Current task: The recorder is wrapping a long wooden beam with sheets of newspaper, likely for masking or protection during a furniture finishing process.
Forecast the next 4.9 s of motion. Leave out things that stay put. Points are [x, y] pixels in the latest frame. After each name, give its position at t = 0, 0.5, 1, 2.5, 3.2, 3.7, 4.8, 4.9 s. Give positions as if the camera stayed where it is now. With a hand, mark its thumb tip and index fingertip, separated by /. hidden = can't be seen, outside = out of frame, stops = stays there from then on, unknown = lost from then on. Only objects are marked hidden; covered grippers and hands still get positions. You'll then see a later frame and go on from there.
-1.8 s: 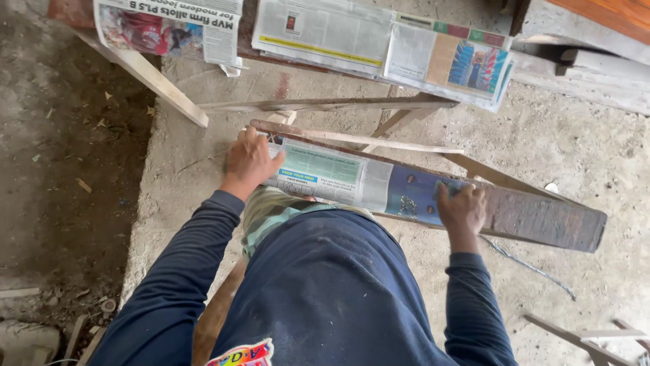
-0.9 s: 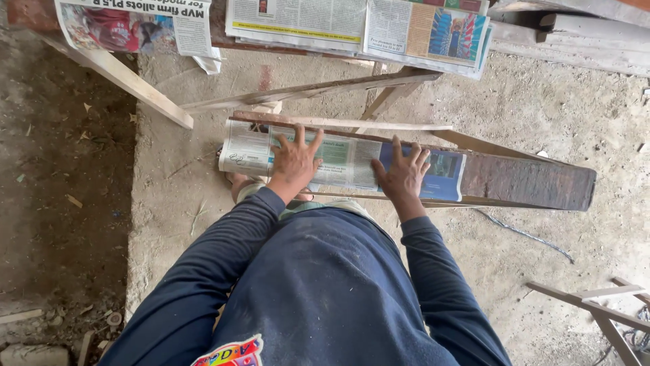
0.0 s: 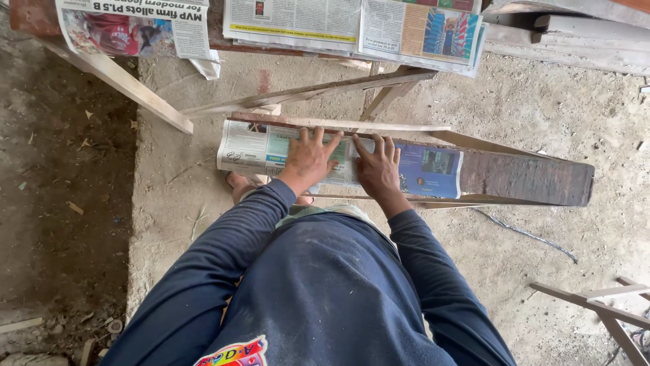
folded newspaper strip with blue and teal ads: [341, 159] [339, 157] [338, 156] [343, 142] [338, 144] stops
left hand: [335, 163]/[339, 132] [341, 165]/[340, 132] [345, 178]/[332, 134] [315, 160]/[318, 150] [335, 164]/[331, 138] [342, 167]/[333, 128] [343, 174]/[337, 132] [343, 175]/[337, 132]
right hand: [358, 160]/[354, 134] [350, 158]/[355, 134] [346, 195]/[356, 150] [376, 161]/[379, 163] [364, 157]/[375, 143] [347, 153]/[371, 130] [382, 166]/[403, 139] [396, 170]/[418, 144]

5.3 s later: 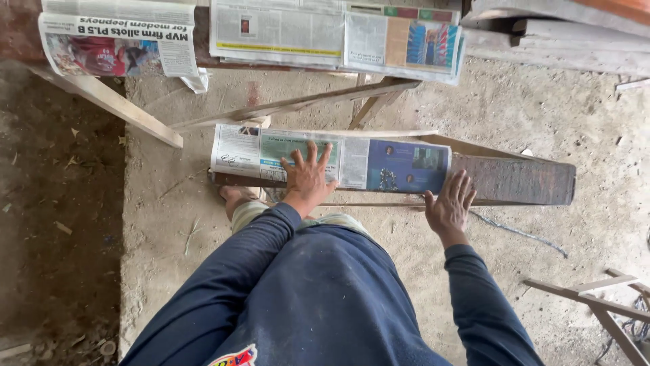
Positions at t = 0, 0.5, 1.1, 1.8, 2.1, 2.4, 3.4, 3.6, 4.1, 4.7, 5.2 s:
folded newspaper strip with blue and teal ads: [331, 160] [328, 160] [329, 159] [324, 157] [323, 155] [321, 155] [320, 156] [319, 158] [318, 161] stops
left hand: [336, 185]/[328, 143] [335, 183]/[326, 144] [334, 186]/[327, 146] [347, 181]/[353, 141] [345, 180]/[350, 141] [345, 179]/[347, 139] [344, 180]/[344, 138] [344, 180]/[344, 139] stops
right hand: [424, 189]/[454, 168] [333, 168]/[344, 139] [441, 145]/[458, 132] [439, 159]/[447, 154] [439, 162]/[444, 151] [438, 160]/[445, 154] [432, 174]/[452, 168] [442, 193]/[451, 198] [446, 178]/[452, 177] [335, 195]/[351, 161] [387, 179]/[406, 154]

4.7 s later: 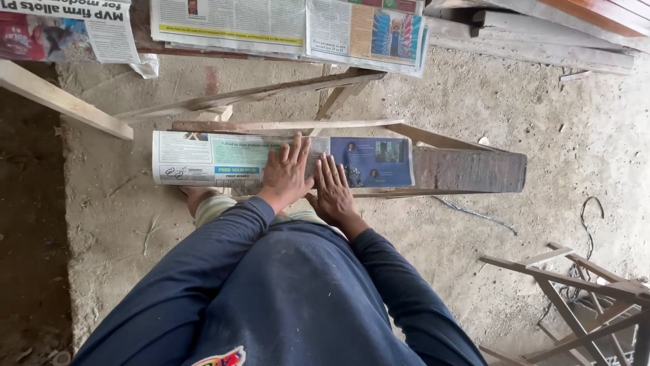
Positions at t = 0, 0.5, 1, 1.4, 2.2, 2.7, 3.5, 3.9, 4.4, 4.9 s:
folded newspaper strip with blue and teal ads: [284, 161] [286, 160] [284, 161] [286, 161] [290, 165] [296, 160] [325, 159] stops
left hand: [311, 178]/[305, 136] [318, 186]/[307, 136] [319, 188]/[307, 137] [317, 186]/[306, 135] [313, 191]/[306, 138] [310, 184]/[299, 149] [312, 176]/[317, 150] [313, 176]/[319, 152] [314, 177]/[320, 152] [305, 175]/[301, 142]
right hand: [304, 194]/[319, 159] [356, 176]/[374, 151] [324, 173]/[339, 143] [358, 166]/[374, 141] [403, 144]/[417, 144] [415, 144]/[421, 145] [430, 149]/[446, 142] [323, 163]/[332, 136] [318, 164]/[329, 136] [315, 163]/[328, 135]

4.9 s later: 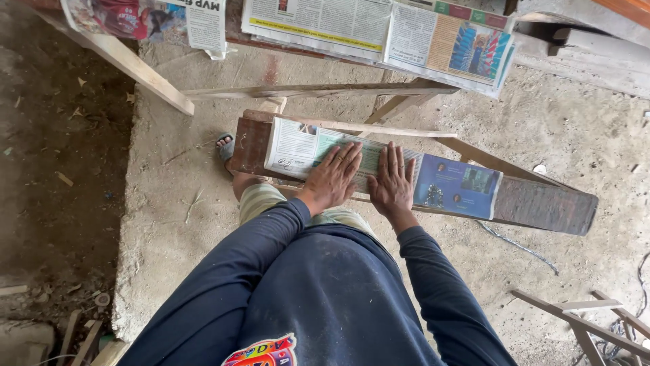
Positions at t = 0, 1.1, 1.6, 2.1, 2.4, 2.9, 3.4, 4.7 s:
left hand: [356, 185]/[358, 151] [287, 136]/[267, 107] [282, 133]/[282, 131] [370, 181]/[373, 150] [362, 181]/[365, 149] [323, 174]/[322, 133] [266, 154]/[248, 119] [299, 175]/[278, 128]

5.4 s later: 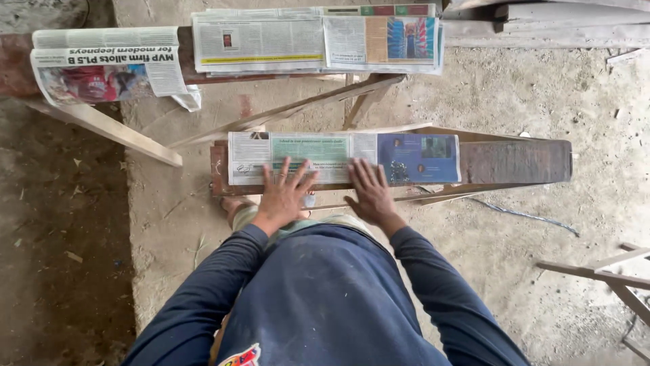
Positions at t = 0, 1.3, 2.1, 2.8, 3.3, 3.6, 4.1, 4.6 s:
folded newspaper strip with blue and teal ads: [343, 159] [342, 88] [333, 11] stops
newspaper sheet with 'MVP firm' headline: [108, 67] [108, 67] [108, 67] [74, 11] [28, 9] outside [112, 57] [18, 35]
left hand: [307, 210]/[316, 172] [202, 53]/[203, 53] [137, 74]/[115, 82] [94, 93]/[85, 94] [46, 64]/[48, 68] outside [122, 130]/[107, 135] [140, 82]/[142, 88]
right hand: [344, 195]/[352, 162] [490, 59]/[493, 46] [330, 89]/[329, 85] [201, 59]/[201, 51] [175, 29]/[181, 41] outside [220, 80]/[224, 81] [143, 107]/[150, 101]

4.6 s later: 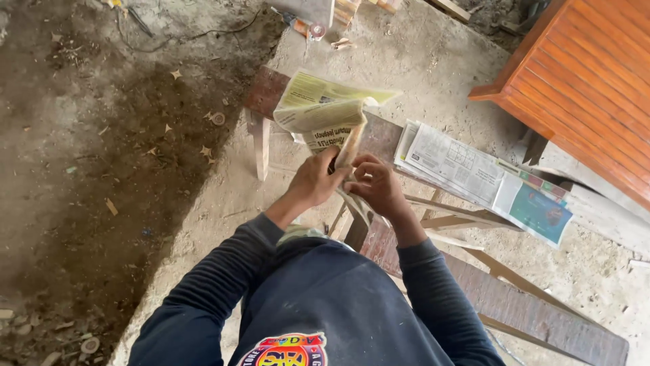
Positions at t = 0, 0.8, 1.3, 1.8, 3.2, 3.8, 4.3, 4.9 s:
newspaper sheet with 'MVP firm' headline: [330, 127] [370, 149] [411, 201] [424, 257] [455, 217] [440, 224] [446, 222] [449, 214]
left hand: [351, 166]/[340, 162] [200, 118]/[204, 120] [277, 155]/[287, 151] [314, 196]/[316, 186] [346, 206]/[337, 203] [348, 199]/[336, 197] [373, 178]/[365, 175] [372, 183]/[367, 178]
right hand: [343, 185]/[346, 179] [523, 215]/[525, 228] [524, 317]/[523, 304] [546, 355]/[546, 349] [531, 281]/[518, 280] [512, 288]/[501, 288] [535, 282]/[547, 286] [457, 239]/[464, 234]

